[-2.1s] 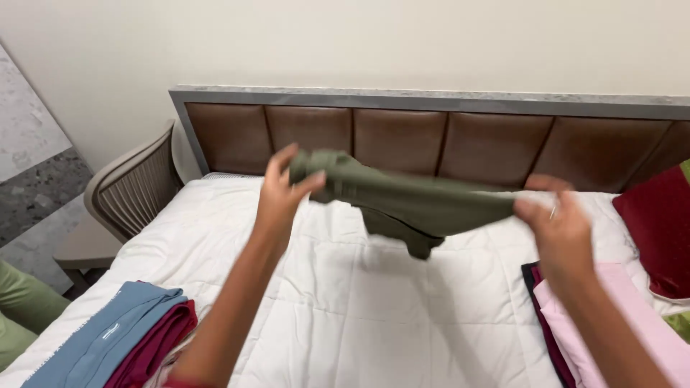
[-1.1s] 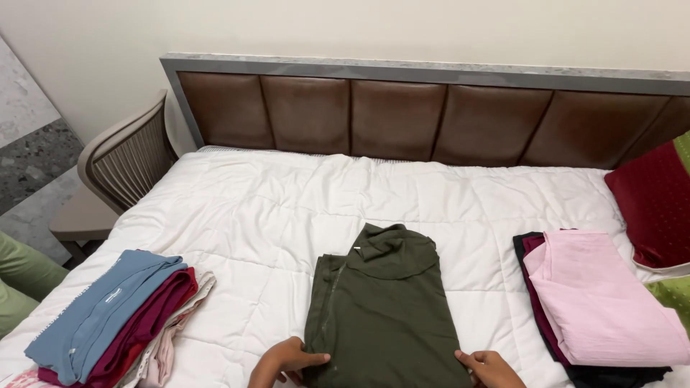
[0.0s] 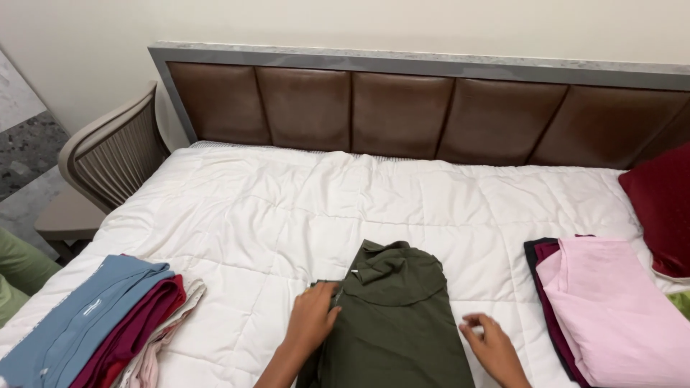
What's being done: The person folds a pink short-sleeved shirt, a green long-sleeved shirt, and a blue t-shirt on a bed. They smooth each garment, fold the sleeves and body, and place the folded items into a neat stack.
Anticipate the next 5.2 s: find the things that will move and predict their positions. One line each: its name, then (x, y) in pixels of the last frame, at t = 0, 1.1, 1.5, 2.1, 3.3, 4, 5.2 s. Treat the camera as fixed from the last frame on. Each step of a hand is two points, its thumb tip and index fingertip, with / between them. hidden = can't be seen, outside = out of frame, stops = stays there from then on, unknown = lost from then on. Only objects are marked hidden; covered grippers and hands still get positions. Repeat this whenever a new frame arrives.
dark green long-sleeved shirt: (392, 332) (388, 284) (389, 295) (392, 283) (386, 322) (388, 337) (390, 338)
left hand: (338, 309)/(335, 287) (375, 226)/(372, 226) (368, 244)/(353, 257) (360, 218)/(356, 217) (359, 382)/(355, 342) (339, 387)/(297, 366) (334, 386)/(324, 383)
right hand: (462, 326)/(466, 319) (413, 255)/(409, 258) (443, 256)/(451, 273) (434, 251)/(437, 259) (454, 387)/(460, 380) (463, 367)/outside outside

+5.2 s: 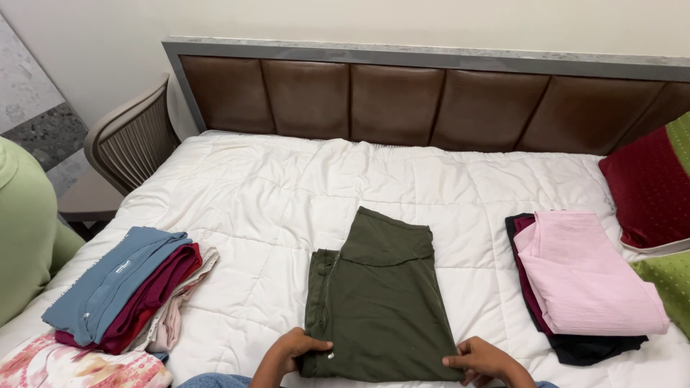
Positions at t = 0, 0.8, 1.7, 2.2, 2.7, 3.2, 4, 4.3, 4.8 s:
dark green long-sleeved shirt: (381, 302) (381, 299) (381, 285) (380, 282) (383, 278) (385, 279) (382, 281) (380, 289) (380, 289)
left hand: (330, 345)/(321, 345) (312, 313)/(320, 317) (327, 275)/(312, 276) (325, 267)/(316, 264) (328, 255)/(324, 254) (325, 256)/(308, 244) (352, 273)/(342, 249) (385, 316)/(375, 285) (347, 314)/(336, 277)
right hand: (444, 359)/(461, 366) (464, 327)/(474, 350) (439, 289)/(443, 286) (430, 284)/(430, 272) (448, 282)/(445, 269) (442, 286)/(450, 269) (421, 286)/(435, 261) (388, 315)/(390, 291) (412, 299)/(422, 276)

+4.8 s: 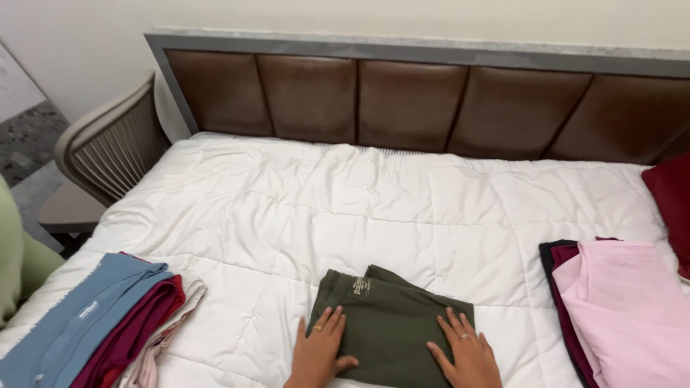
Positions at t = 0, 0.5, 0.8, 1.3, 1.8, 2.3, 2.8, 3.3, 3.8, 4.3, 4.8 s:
dark green long-sleeved shirt: (391, 329) (390, 329) (389, 329) (390, 331) (387, 327) (391, 317) (381, 317) (381, 333) (417, 336) (392, 334) (401, 328)
left hand: (355, 362)/(341, 315) (318, 348)/(299, 360) (325, 359)/(308, 366) (322, 344)/(305, 338) (364, 345)/(349, 322) (375, 350)/(379, 350) (352, 335)/(353, 341) (358, 332)/(365, 329) (374, 303)/(381, 308) (369, 345)/(354, 326) (364, 325)/(363, 313)
right hand: (430, 344)/(442, 314) (458, 359)/(473, 360) (451, 358)/(465, 364) (466, 351)/(478, 348) (427, 355)/(430, 331) (455, 341)/(471, 333) (449, 345)/(472, 329) (403, 325)/(415, 337) (464, 322)/(454, 315) (439, 350)/(435, 348) (437, 355)/(436, 347)

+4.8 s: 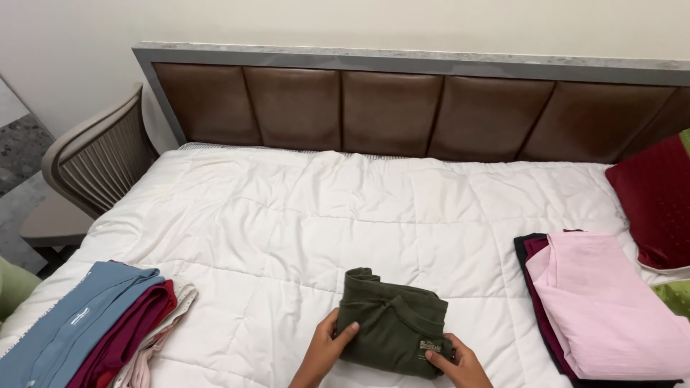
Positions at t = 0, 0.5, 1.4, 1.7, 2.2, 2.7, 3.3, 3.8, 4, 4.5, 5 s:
dark green long-sleeved shirt: (392, 325) (391, 332) (388, 335) (386, 348) (378, 351) stops
left hand: (357, 323)/(356, 312) (357, 315)/(357, 314) (349, 322)/(330, 318) (356, 332)/(341, 336) (387, 362)/(382, 339) (390, 367)/(382, 343) (381, 366)/(372, 340) (371, 359)/(364, 331) (351, 344)/(334, 318) (346, 341)/(332, 353) (351, 343)/(349, 343)
right hand: (427, 350)/(426, 343) (424, 347)/(431, 353) (427, 343)/(437, 332) (421, 356)/(423, 331) (399, 367)/(396, 344) (388, 373)/(392, 343) (394, 362)/(387, 345) (388, 373)/(391, 342) (397, 368)/(404, 334) (436, 338)/(427, 346) (438, 337)/(423, 345)

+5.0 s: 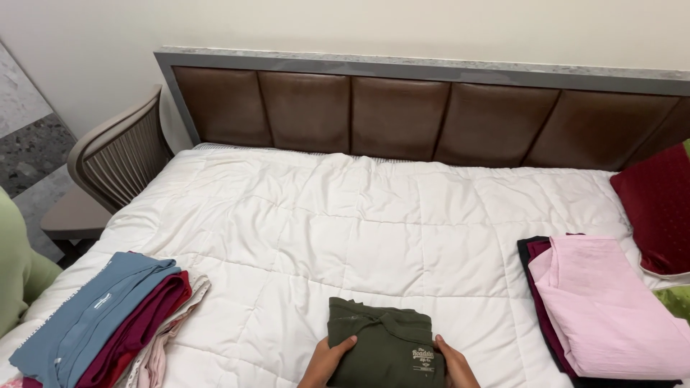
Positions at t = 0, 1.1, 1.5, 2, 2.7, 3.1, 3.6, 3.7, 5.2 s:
dark green long-sleeved shirt: (383, 346) (385, 354) (383, 351) (383, 351) (384, 351) (391, 347) (394, 351) (413, 343) (570, 294)
left hand: (354, 337)/(352, 338) (344, 327)/(336, 331) (389, 366)/(388, 348) (387, 360)/(385, 341) (347, 336)/(332, 344) (352, 325)/(356, 328) (349, 330)/(356, 342) (349, 331)/(357, 342) (366, 344)/(365, 342)
right hand: (439, 335)/(424, 343) (426, 341)/(425, 340) (397, 367)/(397, 352) (392, 364)/(391, 343) (422, 348)/(430, 350) (425, 346)/(421, 346) (427, 351)/(424, 344) (447, 342)/(443, 334) (410, 347)/(411, 316)

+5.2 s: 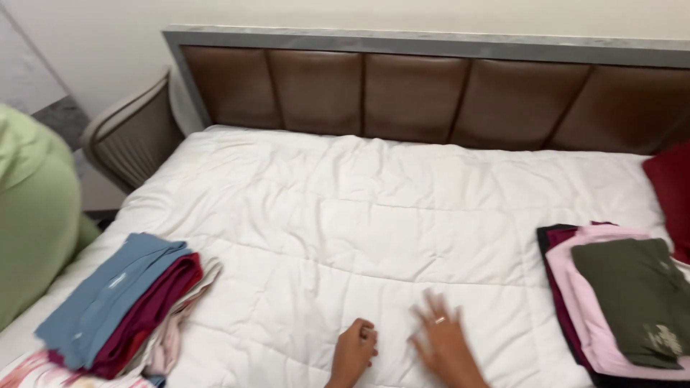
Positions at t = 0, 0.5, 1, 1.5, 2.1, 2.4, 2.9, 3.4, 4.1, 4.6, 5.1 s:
blue t-shirt: (108, 295) (108, 295) (99, 292) (203, 237) (403, 302) (394, 326) (396, 329) (393, 321) (390, 295) stops
left hand: (370, 333)/(370, 331) (146, 294)/(135, 283) (97, 330)/(97, 301) (180, 237)/(186, 216) (365, 310)/(382, 302) (360, 369)/(354, 346) (337, 363)/(353, 333) (339, 290)/(339, 283) (345, 310)/(334, 289) (343, 301)/(343, 300) (343, 310)/(336, 296)
right hand: (416, 338)/(418, 306) (380, 365)/(381, 335) (380, 368)/(381, 336) (384, 362)/(384, 335) (447, 321)/(451, 311) (448, 359)/(450, 323) (455, 363)/(445, 332) (448, 299)/(452, 301) (438, 316)/(447, 294) (445, 314)/(444, 307) (439, 318)/(447, 295)

